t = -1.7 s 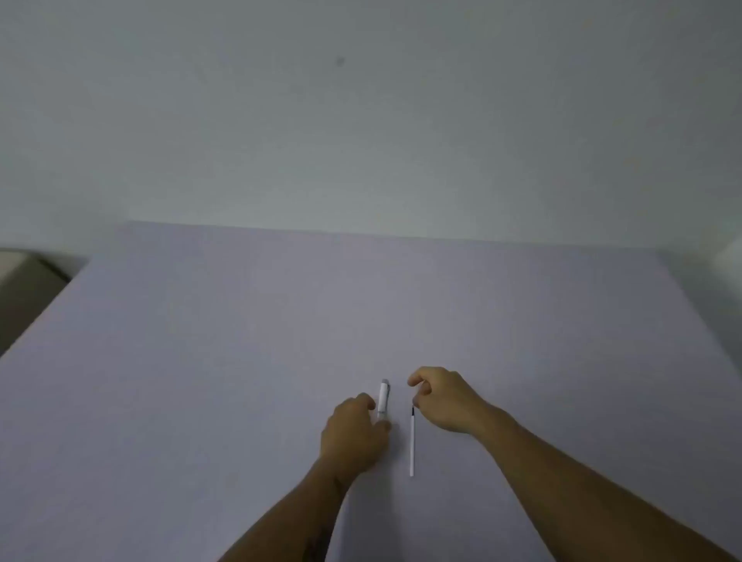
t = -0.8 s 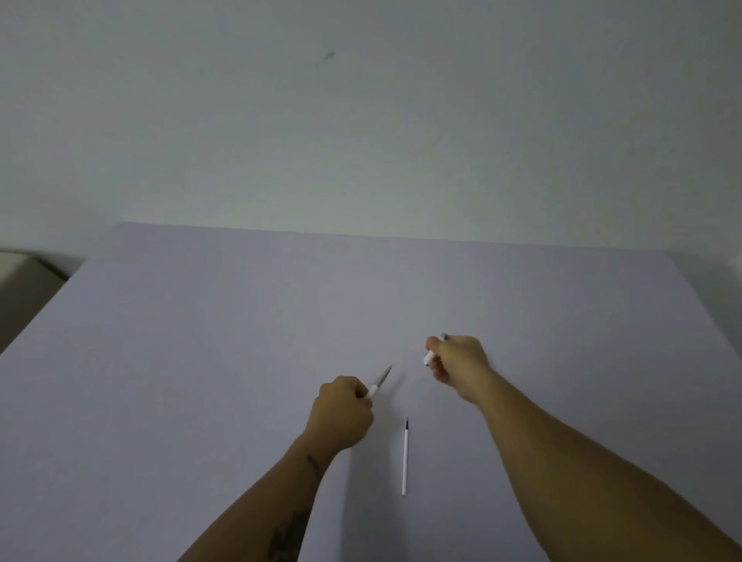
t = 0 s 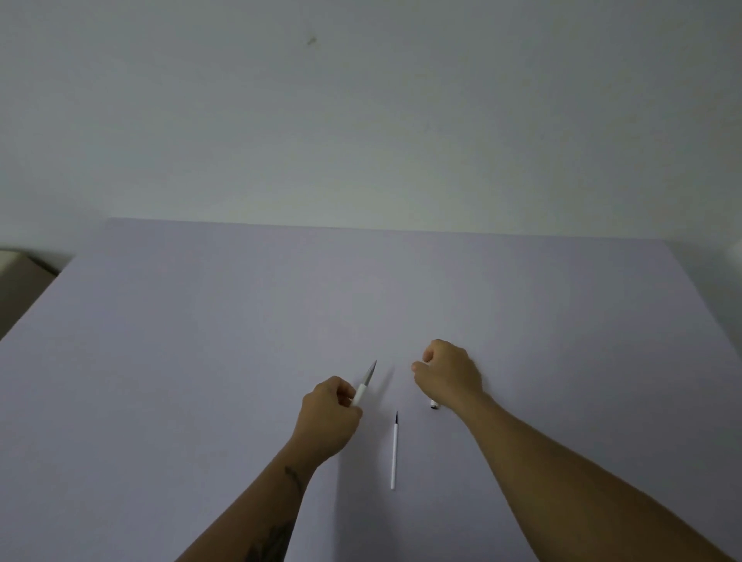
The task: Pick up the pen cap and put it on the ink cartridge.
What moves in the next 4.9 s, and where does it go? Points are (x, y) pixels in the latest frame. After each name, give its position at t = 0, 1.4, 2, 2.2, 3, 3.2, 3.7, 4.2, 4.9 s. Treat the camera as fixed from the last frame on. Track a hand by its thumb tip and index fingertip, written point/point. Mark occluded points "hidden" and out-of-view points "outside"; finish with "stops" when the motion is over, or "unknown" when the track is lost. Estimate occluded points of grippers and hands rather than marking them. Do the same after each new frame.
white pen barrel: (358, 396) (370, 377) (372, 378) (371, 382) (366, 410) (368, 411) (365, 416) stops
silver conical pen tip: (370, 373) (388, 375) (386, 374) (384, 374) (381, 365) (384, 366) (379, 371) stops
left hand: (354, 409)/(355, 401) (360, 377)/(368, 380) (360, 377)/(373, 383) (360, 379)/(372, 391) (366, 385)/(381, 393) (368, 388)/(383, 395) (364, 392)/(379, 402) (366, 393)/(379, 402) (369, 395)/(381, 406)
right hand: (420, 368)/(429, 369) (393, 375)/(391, 366) (387, 363)/(389, 369) (393, 372)/(391, 351) (375, 358)/(369, 366) (378, 357)/(373, 367) (374, 369)/(371, 375) (374, 369)/(371, 376) (383, 370)/(372, 374)

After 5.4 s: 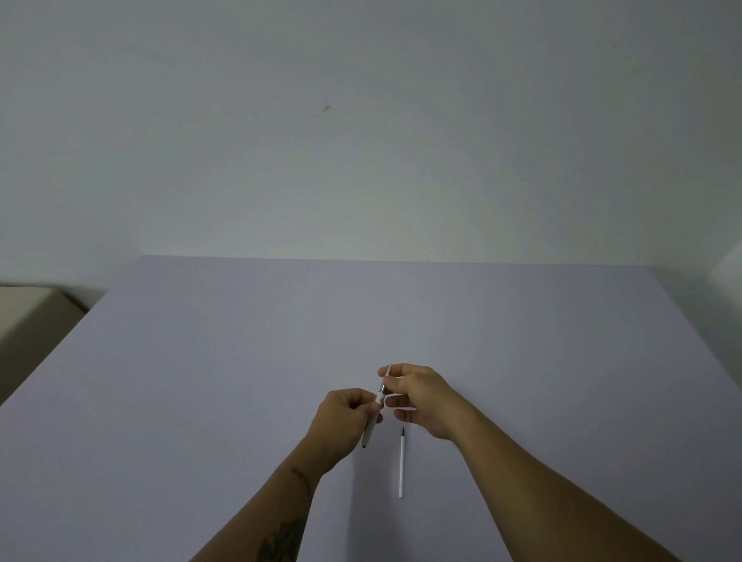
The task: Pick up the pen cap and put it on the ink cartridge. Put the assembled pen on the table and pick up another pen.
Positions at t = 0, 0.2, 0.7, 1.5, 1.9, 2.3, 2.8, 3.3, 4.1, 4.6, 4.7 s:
white pen barrel: (371, 423) (370, 422) (361, 418) (336, 417) (324, 413) (319, 419) (337, 423) (352, 417) (346, 432) (327, 433) (326, 433)
silver conical pen tip: (386, 379) (386, 380) (379, 378) (387, 354) (384, 378) (384, 382) (369, 384) stops
white ink refill with black tip: (402, 462) (402, 462) (402, 462) (402, 462) (402, 462) (402, 462) (402, 462) (402, 462) (402, 460) (379, 412) (370, 400)
translucent ink refill with dark end: hidden hidden hidden (349, 382) (337, 380) (333, 385) (352, 394) (418, 420) (418, 426) stops
left hand: (374, 401)/(386, 410) (373, 401)/(383, 410) (365, 397)/(374, 407) (340, 398)/(345, 411) (330, 396)/(334, 407) (326, 403)/(327, 413) (343, 416)/(344, 417) (349, 420)/(352, 422) (340, 437)/(345, 441) (319, 443)/(326, 440) (318, 443)/(325, 441)
right hand: (386, 380)/(377, 378) (383, 382)/(376, 385) (379, 383)/(367, 381) (387, 354)/(381, 360) (390, 389)/(392, 390) (385, 387)/(391, 396) (362, 398)/(355, 397) (426, 406)/(423, 410) (395, 441)/(403, 445) (382, 415)/(382, 428) (375, 404)/(366, 413)

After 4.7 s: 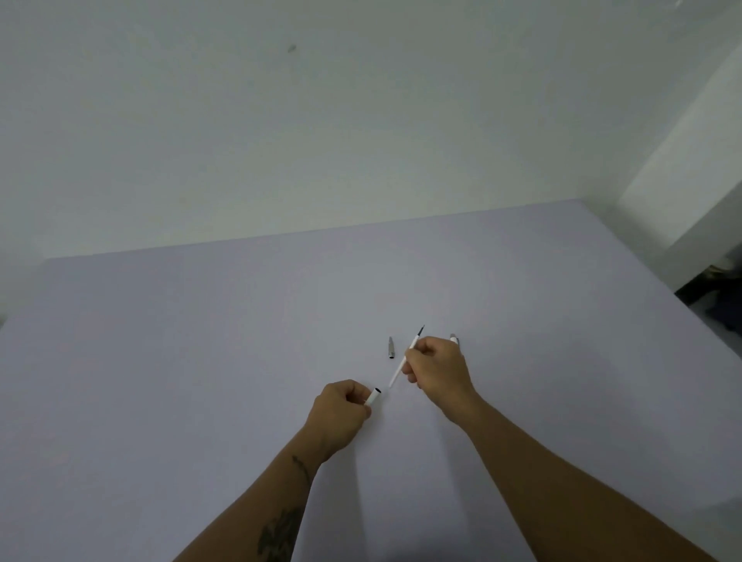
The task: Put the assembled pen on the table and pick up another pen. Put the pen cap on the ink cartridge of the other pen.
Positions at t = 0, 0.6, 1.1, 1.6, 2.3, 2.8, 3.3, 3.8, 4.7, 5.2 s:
white pen barrel: (371, 399) (366, 385) (350, 369) (340, 379) (338, 384) (330, 395) (332, 391) (331, 389) (334, 376) (330, 375)
silver conical pen tip: (391, 348) (390, 342) (390, 337) (368, 330) (354, 359) (345, 379) (352, 372) (353, 371) (353, 356) (348, 357)
white ink refill with black tip: (407, 356) (375, 364) (353, 349) (349, 359) hidden hidden hidden hidden hidden hidden
left hand: (366, 411)/(373, 406) (363, 395)/(369, 392) (350, 380)/(352, 376) (340, 388)/(343, 382) (335, 392)/(340, 387) (324, 403)/(329, 400) (326, 399)/(332, 395) (326, 397)/(330, 393) (328, 382)/(333, 379) (326, 382)/(331, 379)
right hand: (415, 358)/(409, 368) (380, 366)/(377, 369) (391, 339)/(403, 349) (370, 332)/(365, 336) (356, 362)/(349, 368) (340, 369)/(352, 388) (357, 369)/(352, 375) (356, 370)/(349, 366) (350, 353)/(350, 364) (343, 353)/(343, 363)

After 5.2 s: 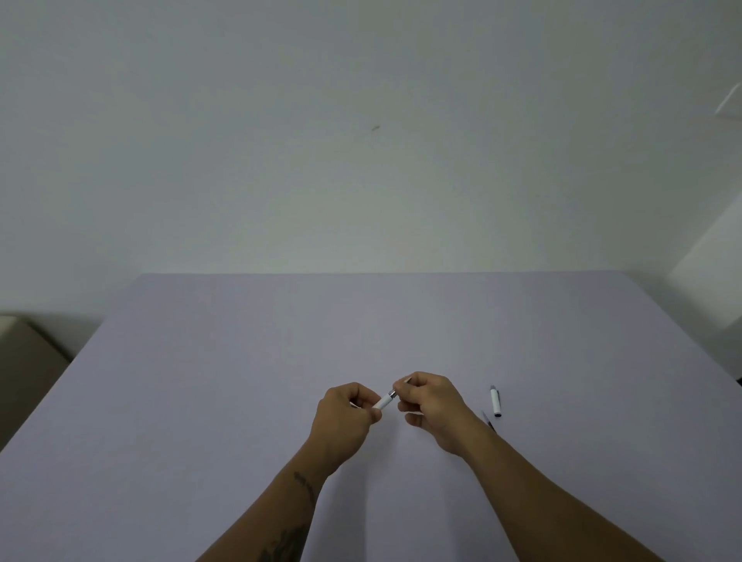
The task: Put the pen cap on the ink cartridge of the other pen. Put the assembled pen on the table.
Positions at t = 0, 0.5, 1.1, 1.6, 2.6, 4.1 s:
white pen barrel: (381, 403) (380, 403) (382, 401) (386, 406) (382, 405) (398, 412)
silver conical pen tip: (398, 389) (397, 389) (398, 390) (401, 392) (398, 390) (413, 400)
left hand: (376, 410)/(382, 407) (376, 409)/(380, 405) (378, 407)/(382, 405) (381, 411)/(385, 410) (378, 412)/(382, 410) (390, 419)/(397, 419)
right hand: (395, 385)/(393, 393) (396, 387)/(388, 390) (393, 381)/(400, 392) (398, 384)/(395, 391) (398, 390)/(387, 390) (410, 397)/(408, 402)

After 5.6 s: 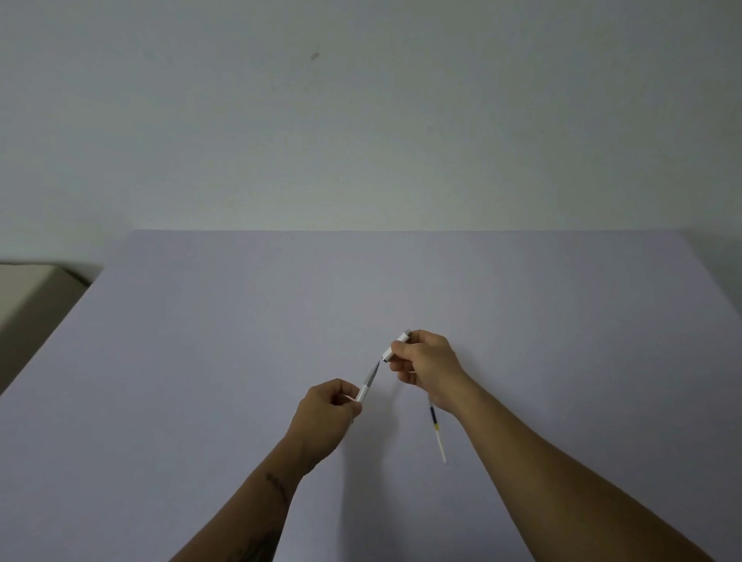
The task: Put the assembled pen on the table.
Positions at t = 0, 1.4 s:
white pen barrel: (361, 395) (384, 445)
white pen cap: (397, 345) (368, 392)
left hand: (355, 405)/(363, 403) (321, 421)/(312, 381)
right hand: (396, 347)/(391, 350) (378, 406)/(384, 384)

